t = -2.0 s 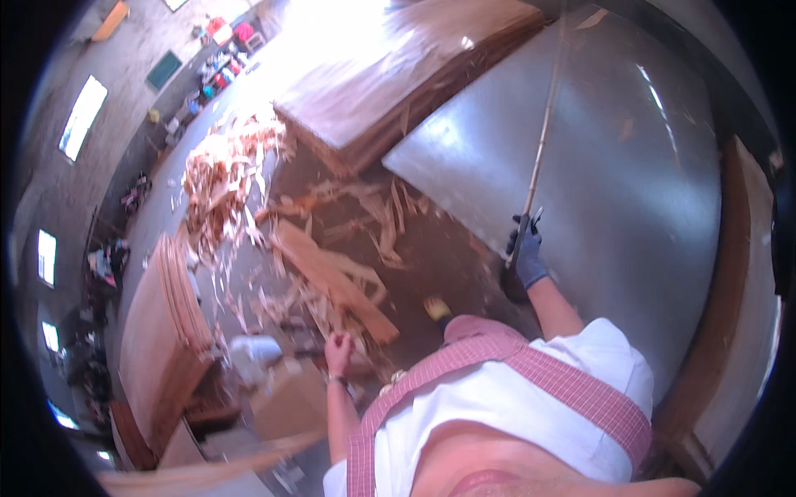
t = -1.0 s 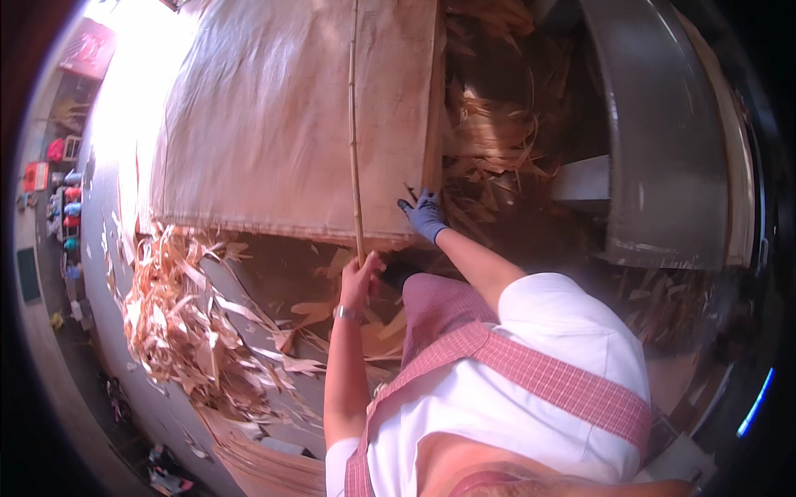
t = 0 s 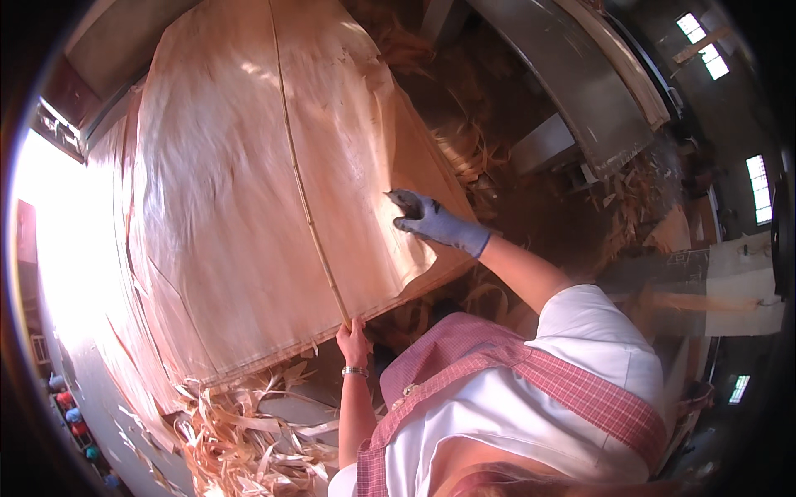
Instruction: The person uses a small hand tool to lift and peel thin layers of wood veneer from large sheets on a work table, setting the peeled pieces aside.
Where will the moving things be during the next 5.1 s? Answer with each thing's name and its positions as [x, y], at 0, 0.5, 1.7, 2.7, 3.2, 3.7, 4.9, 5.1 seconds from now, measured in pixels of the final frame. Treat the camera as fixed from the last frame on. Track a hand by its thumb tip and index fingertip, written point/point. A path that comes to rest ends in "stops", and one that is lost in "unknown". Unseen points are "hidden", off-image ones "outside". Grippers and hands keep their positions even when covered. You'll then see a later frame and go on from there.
long bamboo stick: [296, 168] [287, 163] [271, 85] [271, 85] hidden hidden hidden hidden
small utility knife: [398, 199] [334, 259] [372, 54] [235, 30] [321, 68] [506, 176] [476, 176] [486, 199]
large cracked veneer sheet: [274, 186] [276, 185] [324, 108] [262, 99] [230, 188] [265, 242] [320, 229] [306, 209]
left hand: [357, 316]/[361, 327] [356, 327]/[329, 325] [381, 225]/[349, 224] [310, 235]/[310, 239] [223, 269]/[220, 281] [410, 275]/[383, 277] [398, 257]/[397, 253] [394, 250]/[392, 247]
right hand: [396, 224]/[395, 194] [342, 271]/[333, 255] [368, 54]/[378, 50] [238, 36]/[239, 38] [325, 71]/[332, 76] [500, 178]/[498, 179] [471, 182]/[468, 186] [486, 207]/[486, 203]

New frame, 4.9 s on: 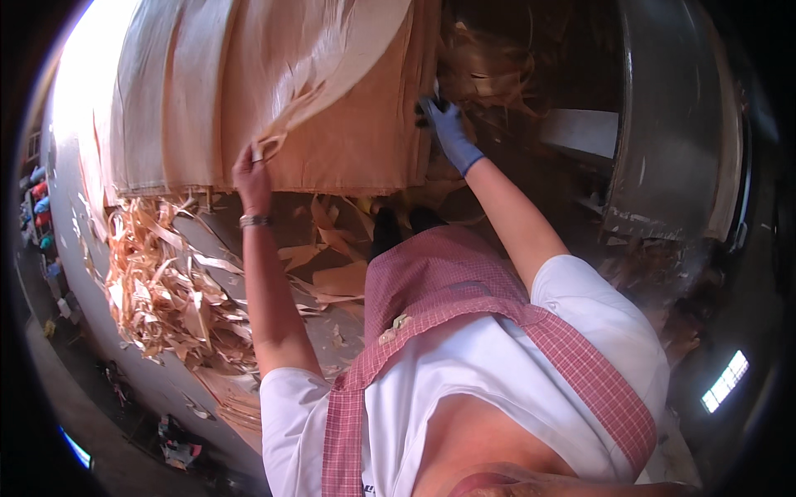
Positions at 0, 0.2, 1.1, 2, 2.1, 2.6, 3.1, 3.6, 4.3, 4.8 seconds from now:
long bamboo stick: hidden hidden hidden [318, 230] [338, 237] [496, 302] [640, 306] [678, 270] [684, 244] [671, 236]
small utility knife: [437, 97] [445, 134] [245, 177] [305, 132] [324, 139] [539, 216] [688, 245] [705, 230] [702, 209] [682, 218]
large cracked veneer sheet: [249, 81] [235, 58] [179, 99] [211, 47] [214, 44] [376, 5] [652, 56] [690, 104] [670, 93] [655, 91]
left hand: [259, 147]/[266, 141] [227, 143]/[234, 137] [234, 184]/[241, 202] [158, 182]/[162, 177] [173, 178]/[178, 174] [303, 179]/[306, 162] [595, 154]/[589, 136] [643, 160]/[634, 150] [612, 151]/[606, 155] [613, 178]/[606, 173]
right hand: [421, 99]/[422, 103] [435, 142]/[444, 138] [239, 178]/[249, 174] [281, 144]/[294, 137] [300, 149]/[311, 142] [502, 222]/[510, 204] [675, 242]/[684, 231] [700, 226]/[703, 225] [698, 208]/[699, 203] [683, 218]/[679, 209]

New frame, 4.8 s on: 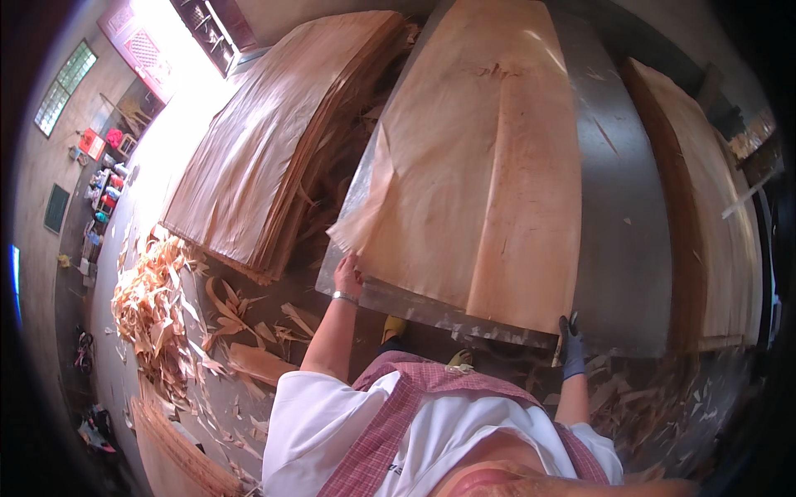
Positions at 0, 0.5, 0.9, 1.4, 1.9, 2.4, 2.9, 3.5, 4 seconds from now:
long bamboo stick: [557, 354] [556, 348] [556, 344] [555, 338] [556, 353] [608, 333] [652, 271] [607, 221] [558, 195]
small utility knife: [573, 322] [581, 308] [591, 309] [554, 357] [571, 322] [610, 345] [639, 374] [592, 313] [563, 308]
large cracked veneer sheet: [473, 174] [488, 156] [488, 162] [503, 170] [525, 169] [543, 181] [579, 206] [558, 191] [511, 209]
left hand: [353, 252]/[354, 252] [355, 245]/[357, 246] [368, 259]/[372, 259] [370, 268]/[371, 273] [430, 284]/[431, 270] [427, 284]/[428, 268] [422, 285]/[423, 268] [395, 259]/[365, 239] [382, 248]/[352, 218]
right hand: [566, 318]/[572, 313] [573, 303]/[578, 309] [585, 303]/[590, 308] [544, 353]/[552, 356] [564, 318]/[557, 325] [609, 343]/[610, 346] [639, 374]/[643, 376] [588, 308]/[595, 312] [558, 306]/[572, 300]

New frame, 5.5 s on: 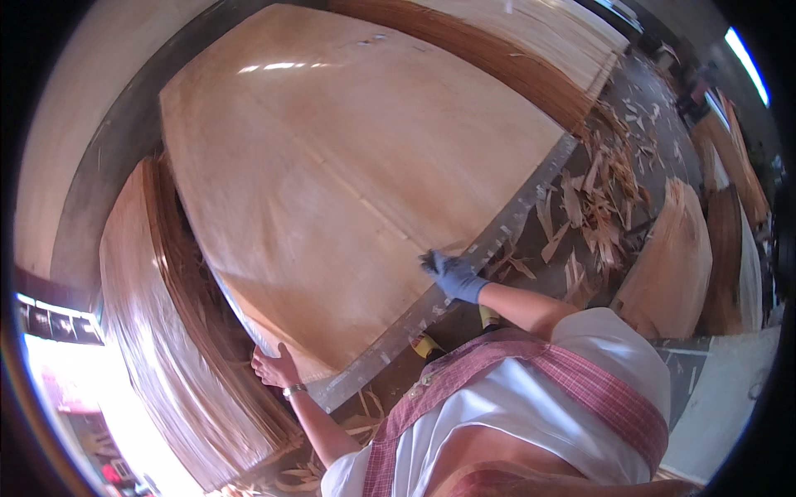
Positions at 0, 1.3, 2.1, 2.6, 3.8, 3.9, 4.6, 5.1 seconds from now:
long bamboo stick: [348, 186] hidden hidden hidden [466, 58] [466, 58] hidden hidden
small utility knife: [428, 260] hidden hidden hidden [608, 163] [604, 155] [517, 63] [514, 55]
large cracked veneer sheet: [348, 180] [458, 29] stops
left hand: [281, 350]/[262, 351] [667, 127]/[662, 125] [722, 95]/[727, 112] [728, 105]/[729, 115] [535, 138]/[520, 127] [535, 132]/[518, 123] [415, 62]/[401, 59] [406, 63]/[391, 63]
right hand: [420, 267]/[427, 258] [617, 240]/[615, 244] [649, 194]/[650, 198] [633, 179]/[632, 184] [608, 162]/[607, 165] [603, 156]/[602, 158] [512, 63]/[509, 60] [513, 57]/[514, 59]

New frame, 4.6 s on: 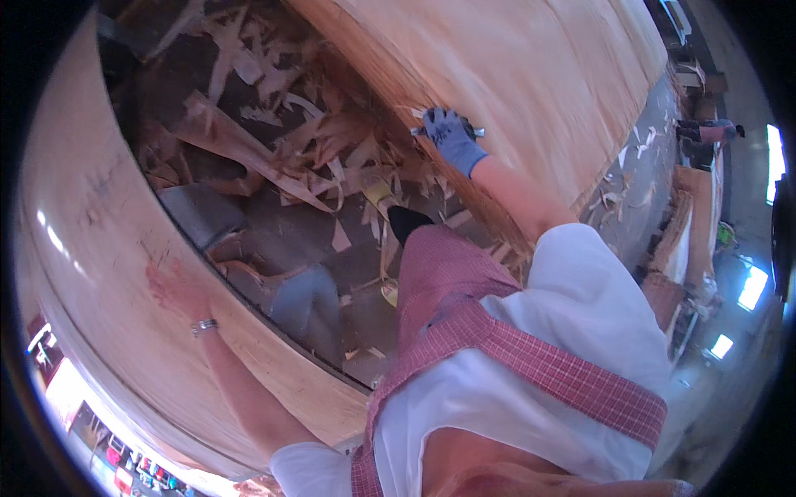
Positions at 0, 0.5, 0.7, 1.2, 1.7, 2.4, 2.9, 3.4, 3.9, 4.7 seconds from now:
small utility knife: [448, 130] [450, 109] [452, 116] [480, 124] [474, 152] [469, 138] [470, 167] [471, 172] [464, 141] [472, 180]
thin narrow veneer strip: hidden [393, 110] [392, 105] [426, 121] [431, 129] [427, 129] [430, 129] [418, 116] stops
short veneer scrap: hidden hidden hidden hidden hidden hidden hidden [445, 141] [439, 145] [407, 151]
left hand: [172, 261]/[149, 262] [160, 261]/[143, 264] [156, 261]/[142, 264] [467, 148]/[459, 153] [465, 151]/[458, 159] [459, 158]/[455, 161] [456, 145]/[450, 140] [452, 154]/[447, 156] [443, 173]/[446, 176] [415, 153]/[406, 162]
right hand: [434, 131]/[433, 116] [442, 121]/[445, 118] [444, 125]/[450, 121] [483, 132]/[482, 123] [481, 163]/[486, 155] [472, 147]/[477, 139] [474, 178]/[480, 173] [470, 181]/[475, 172] [465, 154]/[474, 147] [475, 187]/[482, 180]

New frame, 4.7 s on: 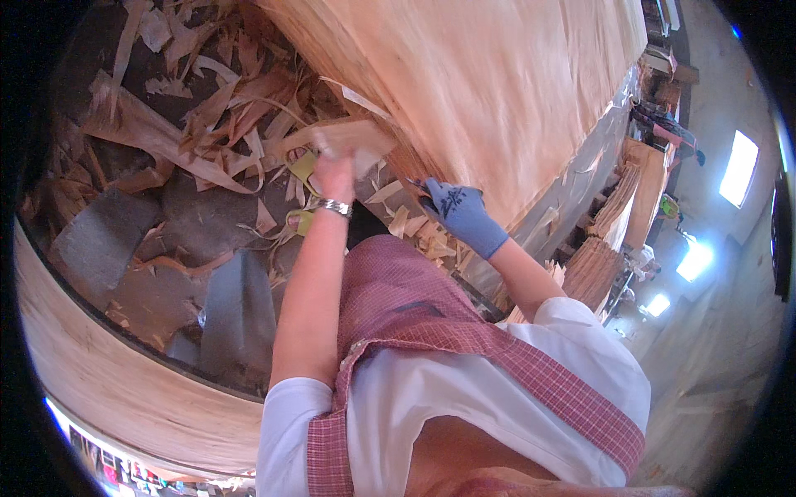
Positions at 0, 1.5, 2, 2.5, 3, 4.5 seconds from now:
small utility knife: [422, 189] [174, 154] [153, 149] hidden hidden hidden
long tapered veneer offcut: [155, 137] [151, 113] [114, 126] hidden hidden hidden
left hand: [353, 145]/[340, 152] [65, 340]/[57, 342] [76, 345]/[65, 346] unknown
right hand: [426, 199]/[434, 189] [171, 153]/[173, 138] [155, 154]/[150, 147] unknown

